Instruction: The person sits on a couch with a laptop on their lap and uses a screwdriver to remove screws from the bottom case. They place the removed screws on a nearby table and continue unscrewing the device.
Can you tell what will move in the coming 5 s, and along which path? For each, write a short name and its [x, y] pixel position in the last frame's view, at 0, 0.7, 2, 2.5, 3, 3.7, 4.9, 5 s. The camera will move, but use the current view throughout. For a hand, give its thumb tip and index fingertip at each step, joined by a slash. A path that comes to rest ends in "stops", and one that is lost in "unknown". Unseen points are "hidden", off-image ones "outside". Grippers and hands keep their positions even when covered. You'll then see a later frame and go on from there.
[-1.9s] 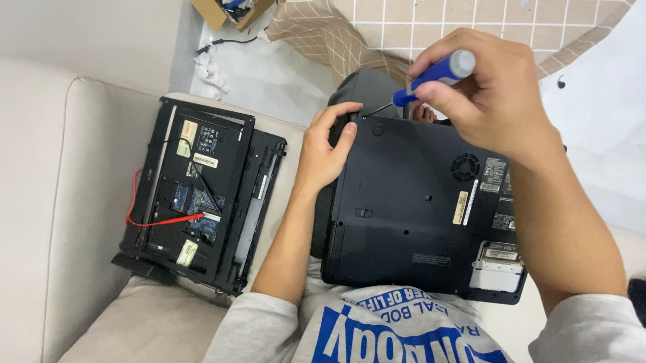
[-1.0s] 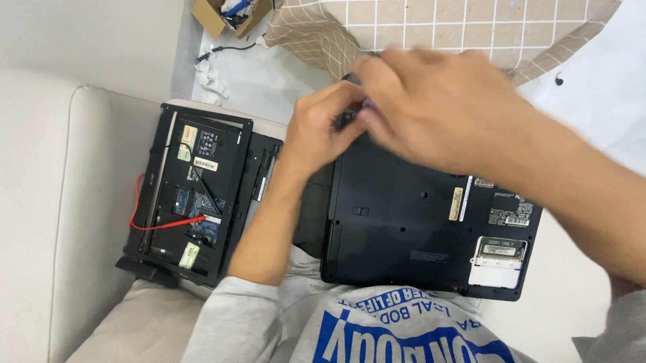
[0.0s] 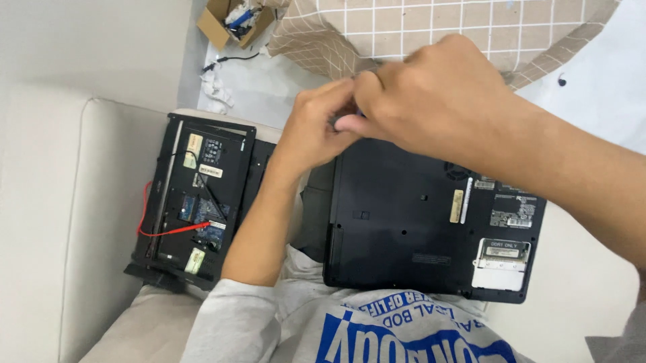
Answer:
blue and grey screwdriver: hidden hidden hidden [368, 108] [371, 124] [379, 119] [539, 135] [538, 132]
small screw: hidden hidden hidden hidden hidden hidden [342, 9] outside
left hand: [370, 115]/[363, 108] [389, 119]/[374, 104] [360, 119]/[357, 107] [375, 111]/[357, 105] [384, 123]/[364, 118] [385, 124]/[374, 117] [342, 15]/[345, 6] outside
right hand: [342, 121]/[405, 104] [357, 105]/[407, 91] [339, 136]/[371, 106] [363, 124]/[357, 95] [373, 135]/[361, 115] [385, 130]/[374, 108] [546, 92]/[539, 98] [548, 90]/[539, 95]

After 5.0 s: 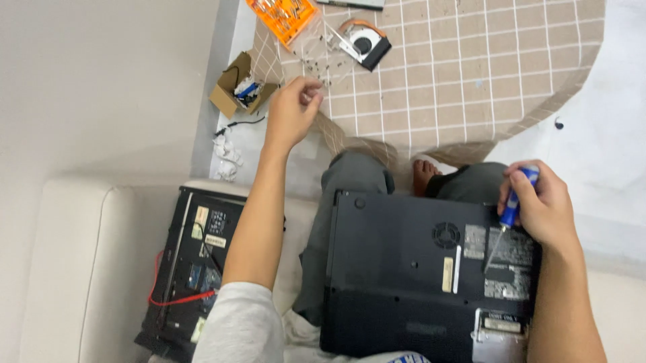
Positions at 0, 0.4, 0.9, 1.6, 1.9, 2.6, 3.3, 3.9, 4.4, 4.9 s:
blue and grey screwdriver: [511, 210] [509, 201] [503, 197] [590, 295] [491, 310] [569, 307] [525, 207] [507, 205] [506, 210] [509, 214]
black laptop with open memory bay: [429, 279] [429, 279] [429, 279] [429, 279] [429, 279] [429, 279] [397, 280] stops
small screw: [320, 91] [328, 59] hidden hidden hidden hidden hidden hidden hidden hidden
left hand: [318, 96]/[322, 87] [327, 62]/[328, 60] [335, 66]/[332, 62] [365, 107]/[364, 111] [462, 273]/[471, 277] [512, 268]/[512, 243] [474, 221]/[445, 211] stops
right hand: [513, 171]/[507, 174] [511, 167]/[503, 168] [504, 165]/[498, 165] [603, 292]/[602, 273] [467, 290]/[456, 282] [529, 294]/[531, 284] [516, 211]/[527, 215] [510, 217]/[522, 210] [507, 219]/[514, 208] [508, 216]/[514, 209]

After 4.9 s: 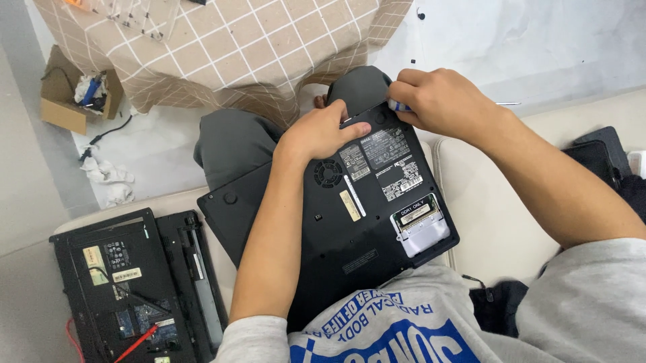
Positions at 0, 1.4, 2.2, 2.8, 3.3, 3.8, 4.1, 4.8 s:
blue and grey screwdriver: [400, 105] [460, 82] [420, 100] [430, 80] [435, 84] [454, 86] [447, 86] [445, 85]
left hand: [368, 126]/[341, 130] [370, 126]/[344, 128] [396, 124]/[394, 93] [440, 102]/[435, 91] [433, 103]/[442, 75] [451, 108]/[450, 107] [444, 103]/[453, 93] [444, 104]/[446, 102]
right hand: [400, 107]/[401, 98] [452, 72]/[456, 70] [424, 114]/[445, 92] [425, 88]/[467, 68] [442, 99]/[441, 48] [448, 104]/[473, 77] [449, 101]/[474, 80] [443, 101]/[481, 80]

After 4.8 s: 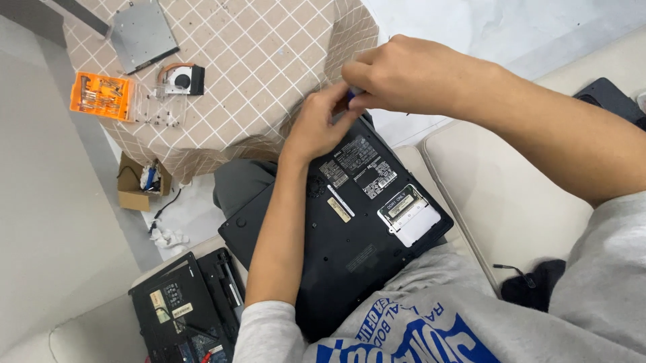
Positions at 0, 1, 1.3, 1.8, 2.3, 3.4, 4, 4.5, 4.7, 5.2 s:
left hand: [358, 108]/[357, 106] [371, 113]/[366, 82] [364, 108]/[363, 96] [362, 107]/[357, 84] [367, 104]/[358, 94] [356, 109]/[357, 105] [359, 103]/[353, 87] [348, 109]/[353, 96] [358, 105]/[353, 92] [353, 110]/[352, 102]
right hand: [359, 106]/[375, 83] [353, 106]/[370, 79] [351, 113]/[373, 84] [354, 116]/[351, 84] [349, 115]/[381, 80] [366, 106]/[355, 84] [342, 109]/[370, 76] [357, 100]/[369, 84] [342, 110]/[373, 73] [360, 98]/[357, 89]

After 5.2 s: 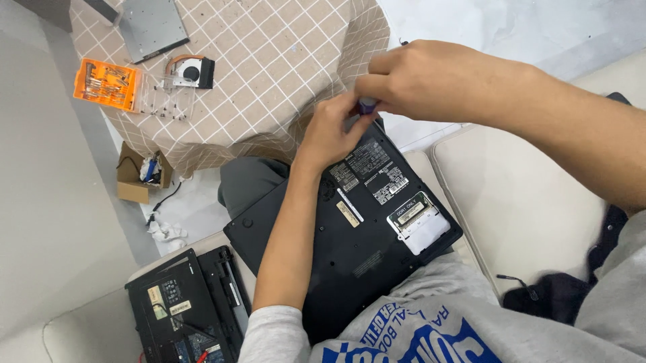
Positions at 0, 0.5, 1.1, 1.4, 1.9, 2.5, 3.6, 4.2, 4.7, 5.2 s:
left hand: [372, 114]/[372, 105] [373, 113]/[365, 117] [367, 113]/[363, 106] [373, 115]/[372, 117] [365, 109]/[361, 113] [368, 108]/[364, 78] [375, 118]/[367, 95] [374, 120]/[374, 104] [370, 116]/[372, 108] [367, 115]/[368, 104]
right hand: [381, 102]/[379, 93] [381, 101]/[387, 99] [369, 113]/[381, 85] [364, 107]/[386, 87] [372, 107]/[384, 86] [356, 105]/[383, 78] [366, 121]/[386, 93] [376, 117]/[386, 107] [379, 116]/[395, 100] [359, 119]/[400, 90]

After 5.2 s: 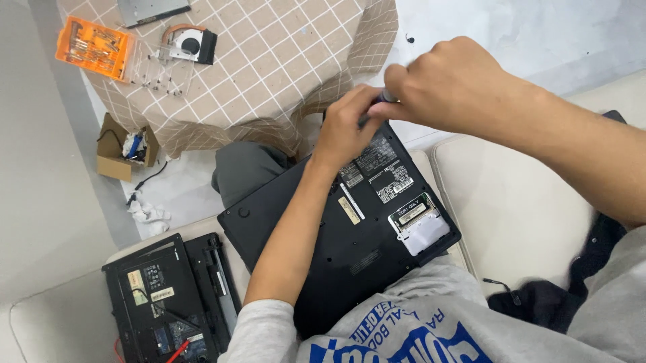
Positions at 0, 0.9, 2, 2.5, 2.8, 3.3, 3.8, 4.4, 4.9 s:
blue and grey screwdriver: [386, 97] [384, 99] [402, 87] [391, 92] [383, 98] [397, 101] [393, 100] [494, 86] [438, 167]
left hand: [385, 109]/[388, 97] [382, 110]/[388, 97] [384, 109]/[396, 81] [397, 112]/[390, 76] [387, 107]/[395, 83] [393, 110]/[392, 89] [377, 104]/[389, 82] [371, 134]/[363, 118] [366, 152]/[365, 124]
right hand: [376, 112]/[422, 86] [384, 112]/[414, 86] [377, 95]/[421, 74] [385, 102]/[417, 83] [389, 105]/[398, 83] [377, 119]/[410, 87] [394, 113]/[391, 91] [540, 27]/[512, 47] [402, 143]/[385, 126]

